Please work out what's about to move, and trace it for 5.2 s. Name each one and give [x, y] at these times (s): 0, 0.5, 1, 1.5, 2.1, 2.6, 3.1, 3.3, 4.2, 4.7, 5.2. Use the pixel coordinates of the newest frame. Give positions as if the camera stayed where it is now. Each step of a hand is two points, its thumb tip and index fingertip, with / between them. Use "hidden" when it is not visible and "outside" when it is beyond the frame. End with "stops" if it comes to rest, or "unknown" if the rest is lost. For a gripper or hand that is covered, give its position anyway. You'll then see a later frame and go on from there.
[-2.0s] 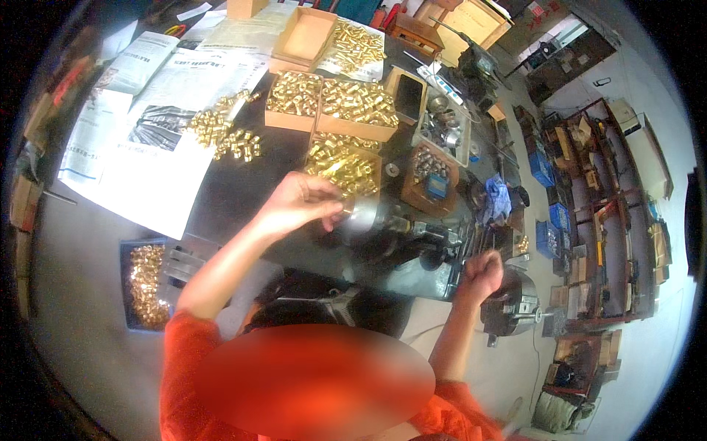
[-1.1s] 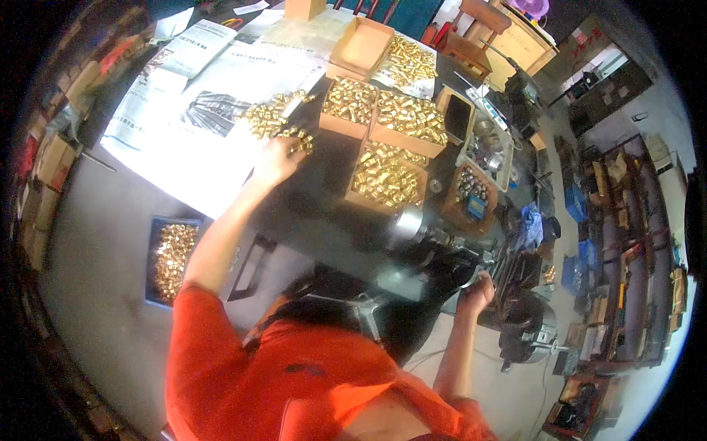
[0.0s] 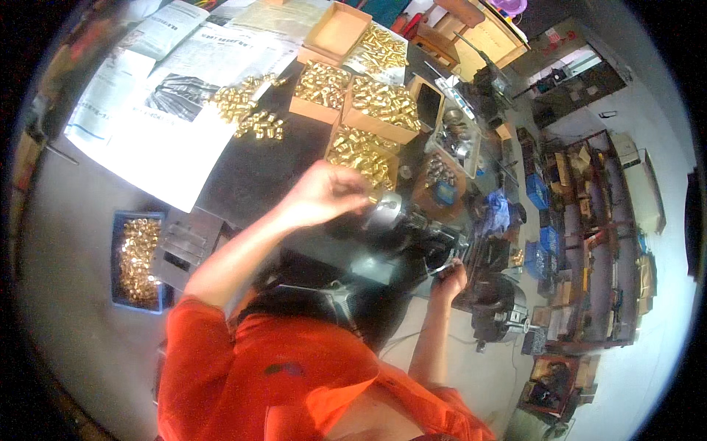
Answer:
hand drill crank handle: [449, 268] [466, 277] [474, 229] [474, 273] [468, 232] [453, 257] [445, 265] [446, 266] [447, 270] [465, 279] [459, 247]
left hand: [364, 200]/[368, 195] [367, 202]/[371, 200] [365, 208]/[371, 198] [367, 207]/[372, 196] [362, 197]/[363, 197] [374, 161]/[371, 153] [263, 138]/[255, 132] [262, 146]/[258, 140] [357, 198]/[362, 191] [367, 206]/[371, 198] [365, 210]/[371, 196]
right hand: [458, 260]/[453, 261] [483, 268]/[476, 270] [481, 219]/[475, 217] [489, 264]/[481, 270] [478, 219]/[475, 216] [459, 246]/[452, 241] [453, 256]/[449, 252] [457, 256]/[451, 258] [457, 260]/[452, 260] [481, 271]/[474, 273] [465, 236]/[459, 229]

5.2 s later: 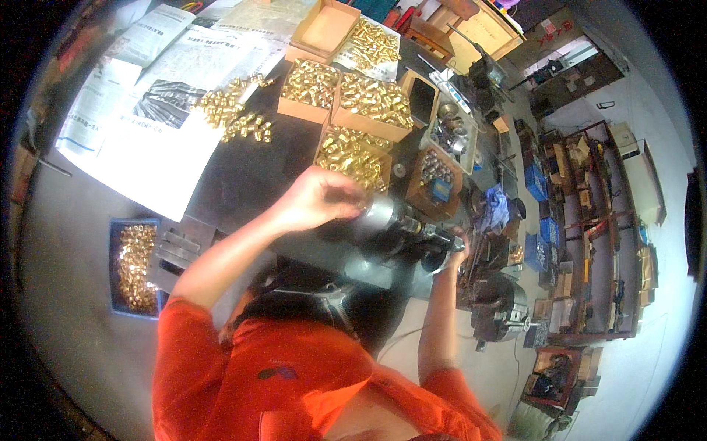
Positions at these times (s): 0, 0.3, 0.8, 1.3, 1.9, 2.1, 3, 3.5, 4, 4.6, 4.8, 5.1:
hand drill crank handle: [456, 245] [451, 253] [460, 276] [475, 240] [447, 258] [444, 263] [450, 279] [458, 239] [468, 229] [456, 230] [475, 260] [441, 266]
small brass fitting: hidden hidden hidden hidden hidden hidden [364, 203] [364, 208] [360, 203] [352, 181] hidden hidden
left hand: [355, 214]/[360, 199] [358, 211]/[362, 202] [353, 202]/[354, 202] [368, 159]/[365, 153] [262, 131]/[254, 128] [260, 136]/[253, 135] [356, 205]/[361, 202] [355, 210]/[361, 201] [353, 204]/[356, 199] [352, 181]/[351, 177] [352, 160]/[353, 150] [267, 135]/[263, 128]
right hand: [462, 233]/[456, 226] [455, 238]/[447, 229] [480, 270]/[470, 274] [493, 231]/[486, 232] [456, 245]/[449, 239] [454, 253]/[447, 252] [471, 272]/[461, 274] [468, 227]/[461, 224] [481, 218]/[475, 217] [467, 217]/[462, 218] [497, 251]/[486, 255] [453, 256]/[448, 258]

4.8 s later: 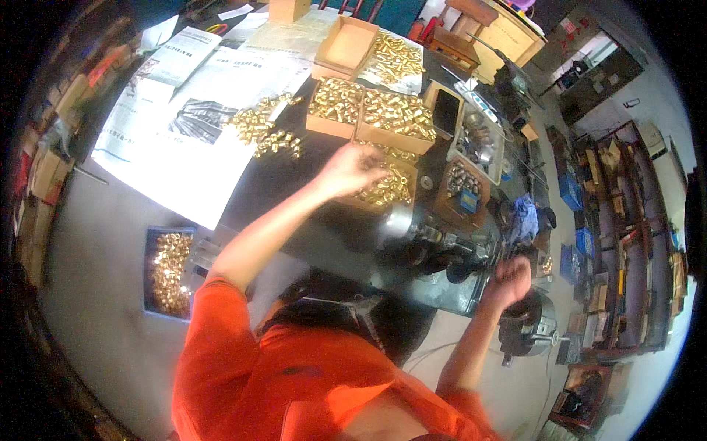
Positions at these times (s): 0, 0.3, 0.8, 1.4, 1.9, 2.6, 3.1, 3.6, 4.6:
hand drill crank handle: [503, 273] [470, 279] [473, 281] [492, 291] [479, 270] [503, 279] [496, 240] [470, 275] [490, 291]
small brass fitting: hidden hidden [356, 188] [386, 217] [387, 217] [381, 217] [387, 179] hidden hidden
left hand: [381, 172]/[382, 163] [301, 149]/[297, 143] [355, 194]/[359, 188] [377, 220]/[382, 213] [383, 218]/[387, 211] [371, 217]/[376, 211] [381, 183]/[382, 178] [298, 146]/[291, 144] [383, 215]/[384, 214]
right hand: [525, 264]/[513, 268] [483, 270]/[478, 272] [485, 271]/[478, 272] [512, 281]/[501, 284] [484, 250]/[481, 248] [521, 272]/[513, 276] [509, 226]/[500, 226] [480, 264]/[477, 261] [508, 281]/[500, 287]

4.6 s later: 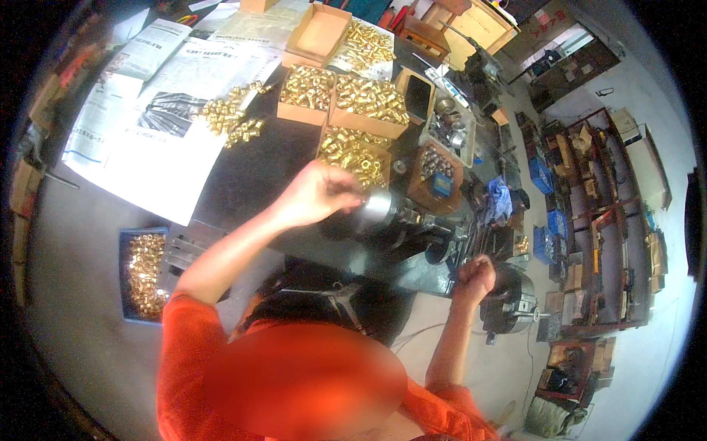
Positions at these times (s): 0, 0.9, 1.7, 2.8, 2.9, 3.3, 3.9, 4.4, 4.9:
metal air blow gun: [338, 293] [338, 293] [338, 293] [338, 293] [338, 293] [338, 293] [338, 293] [337, 292] [373, 315]
hand drill crank handle: [468, 270] [481, 228] [455, 270] [481, 252] [484, 233] [461, 228] [454, 272] hidden hidden
small brass fitting: [362, 198] [357, 201] [361, 202] [361, 201] [361, 200] [359, 196] [360, 194] [289, 257] [301, 281]
left hand: [357, 199]/[358, 198] [353, 196]/[353, 198] [356, 202]/[360, 196] [358, 189]/[348, 201] [361, 190]/[351, 202] [357, 184]/[347, 208] [354, 192]/[350, 201] [285, 256]/[294, 245] [300, 289]/[299, 277]
right hand: [485, 259]/[478, 265] [495, 214]/[490, 214] [473, 260]/[465, 263] [497, 241]/[492, 248] [498, 220]/[494, 224] [470, 211]/[463, 210] [461, 272]/[461, 266] [352, 307]/[349, 304] [371, 330]/[366, 319]

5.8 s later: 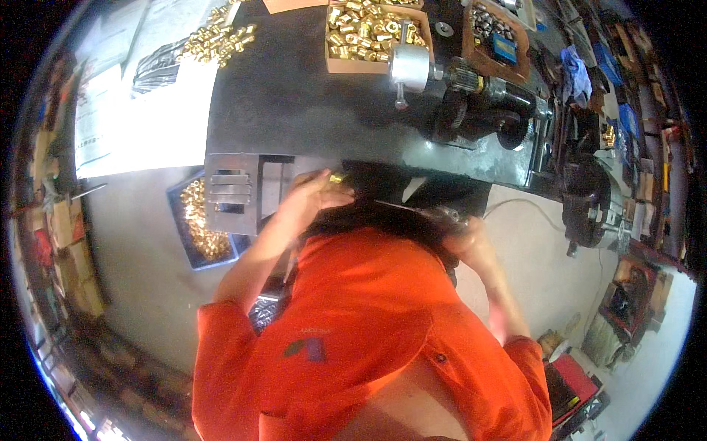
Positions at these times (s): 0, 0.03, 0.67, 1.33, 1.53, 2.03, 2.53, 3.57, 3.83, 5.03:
metal air blow gun: [440, 217] [440, 217] [429, 206] [434, 208] [423, 214] [401, 210] [408, 214] [381, 189] stops
hand drill crank handle: hidden hidden hidden hidden hidden hidden hidden [536, 140] [531, 146] [569, 110]
small brass fitting: [336, 179] [336, 178] [344, 185] [342, 193] hidden hidden hidden [399, 70] [394, 69] [392, 70]
left hand: [324, 170]/[338, 179] [323, 170]/[337, 179] [345, 194]/[342, 182] [345, 191]/[346, 196] [344, 184]/[348, 190] [329, 185]/[324, 183] [311, 187]/[310, 185] [390, 71]/[394, 71] [388, 72]/[393, 67] [385, 75]/[390, 66]
right hand: [447, 235]/[448, 230] [449, 235]/[451, 231] [435, 229]/[436, 224] [448, 224]/[454, 220] [447, 226]/[443, 216] [430, 212]/[418, 190] [428, 216]/[419, 202] [550, 121]/[538, 109] [544, 135]/[535, 129] [584, 94]/[580, 96]

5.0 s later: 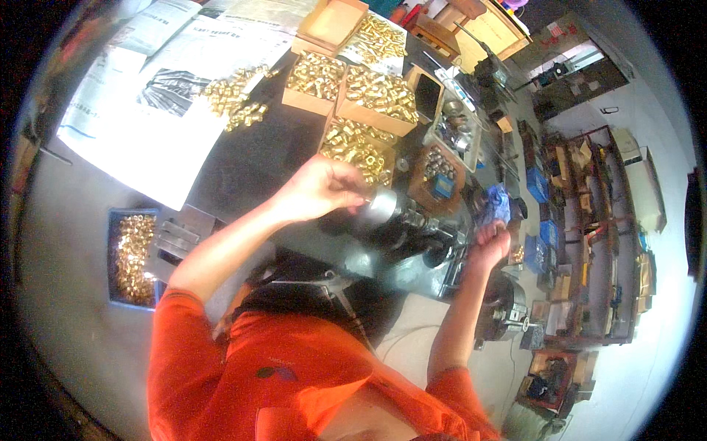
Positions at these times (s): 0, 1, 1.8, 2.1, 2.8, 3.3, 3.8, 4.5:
hand drill crank handle: [485, 236] [475, 271] [457, 280] [448, 258] [444, 266] [477, 269] [485, 247] [469, 276]
left hand: [360, 201]/[366, 195] [361, 194]/[362, 194] [269, 126]/[262, 116] [233, 127]/[228, 118] [357, 193]/[360, 191] [356, 194]/[359, 191] [357, 199]/[360, 194] [359, 205]/[364, 194]
right hand: [500, 224]/[496, 226] [494, 263]/[485, 270] [479, 271]/[469, 273] [457, 244]/[453, 236] [461, 258]/[454, 258] [493, 259]/[487, 260] [500, 235]/[496, 237] [486, 263]/[480, 269]

